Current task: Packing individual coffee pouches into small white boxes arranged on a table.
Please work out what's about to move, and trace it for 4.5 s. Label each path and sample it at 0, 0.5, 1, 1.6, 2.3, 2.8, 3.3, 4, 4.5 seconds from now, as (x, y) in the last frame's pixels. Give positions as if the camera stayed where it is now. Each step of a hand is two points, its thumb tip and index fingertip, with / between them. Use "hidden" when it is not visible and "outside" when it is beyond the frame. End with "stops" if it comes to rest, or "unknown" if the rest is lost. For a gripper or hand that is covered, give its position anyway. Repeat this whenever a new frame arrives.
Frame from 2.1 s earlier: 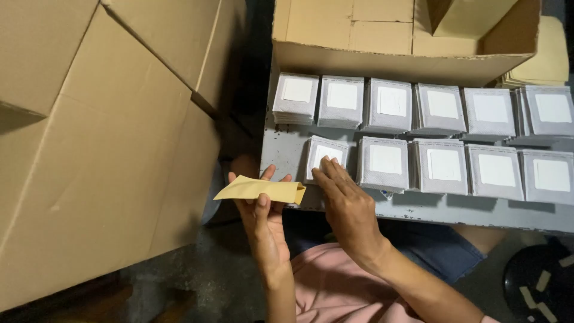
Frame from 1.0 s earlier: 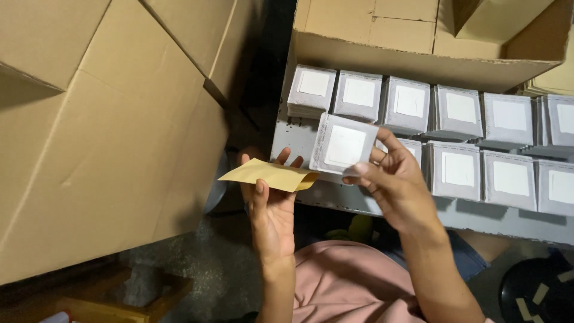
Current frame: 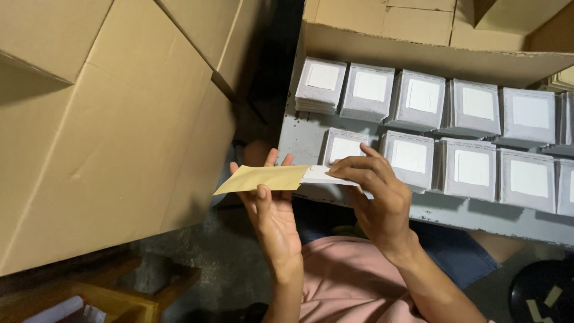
kraft paper pouch: (263, 179) (274, 180) (285, 179) (296, 187) (385, 179) (371, 204) (367, 194) (555, 181) outside
left hand: (259, 188)/(233, 164) (285, 191)/(242, 160) (286, 190)/(260, 156) (274, 200)/(281, 157) (352, 205)/(355, 219) (358, 208)/(355, 211) (346, 201)/(344, 216) (565, 177)/(561, 162) outside
right hand: (346, 173)/(337, 173) (350, 179)/(326, 181) (335, 188)/(341, 183) (340, 210)/(363, 189) (428, 171)/(429, 168) (402, 214)/(404, 192) (425, 227)/(414, 206) outside outside

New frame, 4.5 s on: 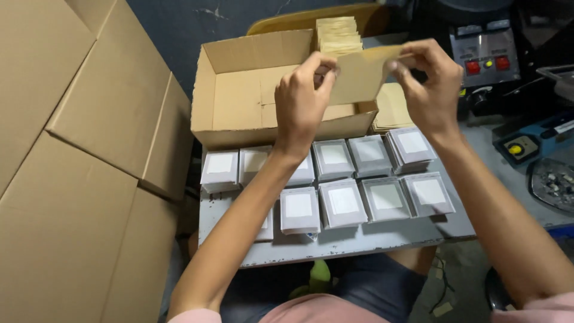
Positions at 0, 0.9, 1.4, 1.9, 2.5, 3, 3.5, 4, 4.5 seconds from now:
kraft paper pouch: (361, 76) (342, 83) stops
kraft paper pouch: (392, 106) hidden hidden (388, 105) (396, 93) (338, 169) (288, 207) (296, 209) (303, 213)
left hand: (336, 73)/(338, 71) (324, 70)/(325, 68) (326, 69)/(324, 64) (317, 86)/(316, 79) (266, 177)/(264, 167) (295, 223)/(284, 194) (243, 218)/(249, 221) (249, 213)/(249, 216) (255, 218)/(253, 224)
right hand: (388, 61)/(401, 57) (369, 73)/(370, 68) (368, 72)/(373, 61) (391, 107)/(409, 88) (402, 92)/(414, 75) (321, 185)/(333, 176) (316, 224)/(317, 202) (316, 213)/(323, 196) (315, 210)/(326, 207)

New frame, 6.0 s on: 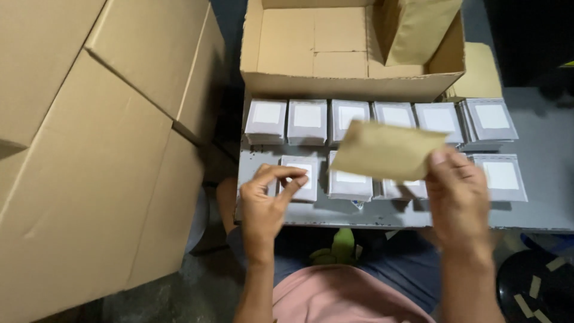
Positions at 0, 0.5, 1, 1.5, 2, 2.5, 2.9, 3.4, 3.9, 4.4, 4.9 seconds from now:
kraft paper pouch: (387, 152) (341, 171) (276, 190) (267, 195) (216, 198) (218, 200) (219, 201) (220, 201) (229, 198) (237, 192) (239, 193)
white coffee filter sachet: (299, 177) (299, 177) (299, 177) (299, 177) (299, 177) (290, 177) (281, 183) (272, 183) (298, 178) (290, 190) (287, 191)
left hand: (307, 178)/(304, 171) (290, 174)/(289, 174) (267, 203)/(245, 151) (260, 230)/(240, 160) (210, 206)/(186, 188) (210, 206)/(190, 189) (210, 209)/(191, 190) (210, 210)/(191, 192) (211, 204)/(210, 187) (223, 194)/(225, 180) (238, 196)/(212, 182)
right hand: (436, 154)/(418, 137) (388, 169)/(386, 187) (294, 236)/(301, 212) (283, 259)/(284, 209) (275, 233)/(271, 221) (292, 207)/(279, 185) (288, 203)/(270, 194) (283, 197)/(268, 191) (305, 194)/(313, 162) (303, 189)/(304, 189) (301, 193)/(295, 190)

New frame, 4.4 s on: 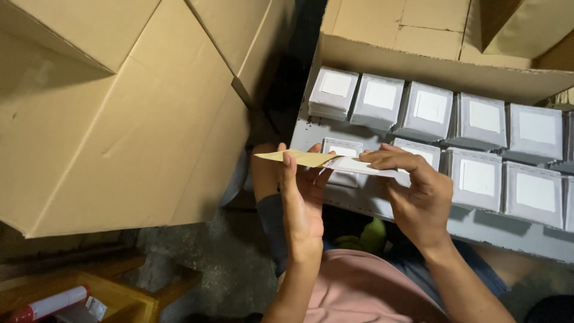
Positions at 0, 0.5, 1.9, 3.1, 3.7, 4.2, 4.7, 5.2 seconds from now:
kraft paper pouch: (296, 159) (301, 161) (356, 182) (403, 165) (547, 144) outside (549, 24) (544, 24)
left hand: (286, 157)/(284, 145) (304, 161)/(274, 143) (318, 186)/(344, 146) (410, 159)/(401, 165) outside outside outside outside
right hand: (373, 170)/(376, 169) (369, 173)/(367, 168) (382, 173)/(378, 166) (453, 209)/(453, 193) outside outside outside outside

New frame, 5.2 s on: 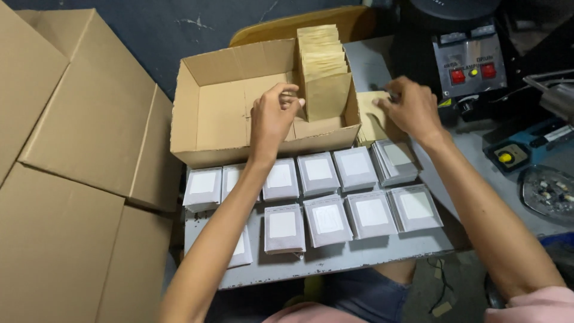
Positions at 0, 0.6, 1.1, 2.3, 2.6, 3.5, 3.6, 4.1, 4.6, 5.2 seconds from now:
kraft paper pouch: (377, 115) (387, 98) (314, 171) (237, 233) (234, 234) (230, 225) (228, 223) (230, 216) (245, 211) (231, 208)
left hand: (303, 103)/(300, 91) (270, 159)/(265, 145) (283, 197)/(284, 187) (198, 245)/(197, 243) (190, 244)/(189, 240) (185, 229)/(186, 224) (176, 226)/(185, 226) (169, 216)/(179, 212) (182, 200)/(192, 206) (147, 196)/(165, 194)
right hand: (379, 104)/(389, 91) (399, 103)/(411, 76) (308, 184)/(323, 162) (260, 242)/(269, 221) (257, 242)/(264, 223) (245, 230)/(252, 207) (241, 231)/(250, 207) (244, 214)/(246, 215) (258, 216)/(253, 202) (258, 208)/(253, 220)

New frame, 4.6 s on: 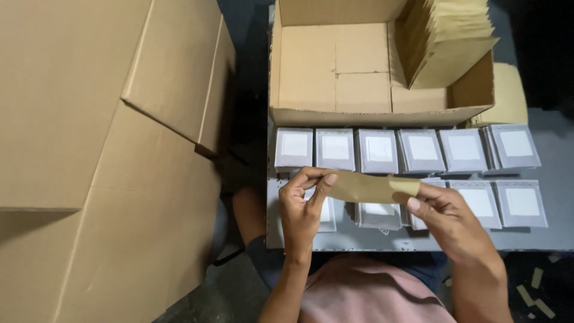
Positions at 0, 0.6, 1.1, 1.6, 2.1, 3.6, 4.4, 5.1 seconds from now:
kraft paper pouch: (372, 188) (367, 185) (313, 205) (247, 211) (227, 222) (270, 207) (278, 204) (270, 201)
white coffee filter sachet: (324, 210) (324, 210) (324, 210) (324, 210) (308, 211) (354, 201) (345, 197) (328, 213)
left hand: (334, 176)/(334, 180) (318, 171)/(330, 169) (315, 231)/(287, 160) (238, 222)/(218, 186) (208, 230)/(202, 205) (249, 213)/(247, 192) (260, 205)/(261, 186) (267, 205)/(249, 183)
right hand: (407, 202)/(388, 182) (410, 193)/(393, 203) (347, 264)/(330, 229) (327, 244)/(325, 214) (290, 267)/(283, 230) (343, 219)/(356, 214) (337, 209)/(349, 207) (328, 225)/(329, 224)

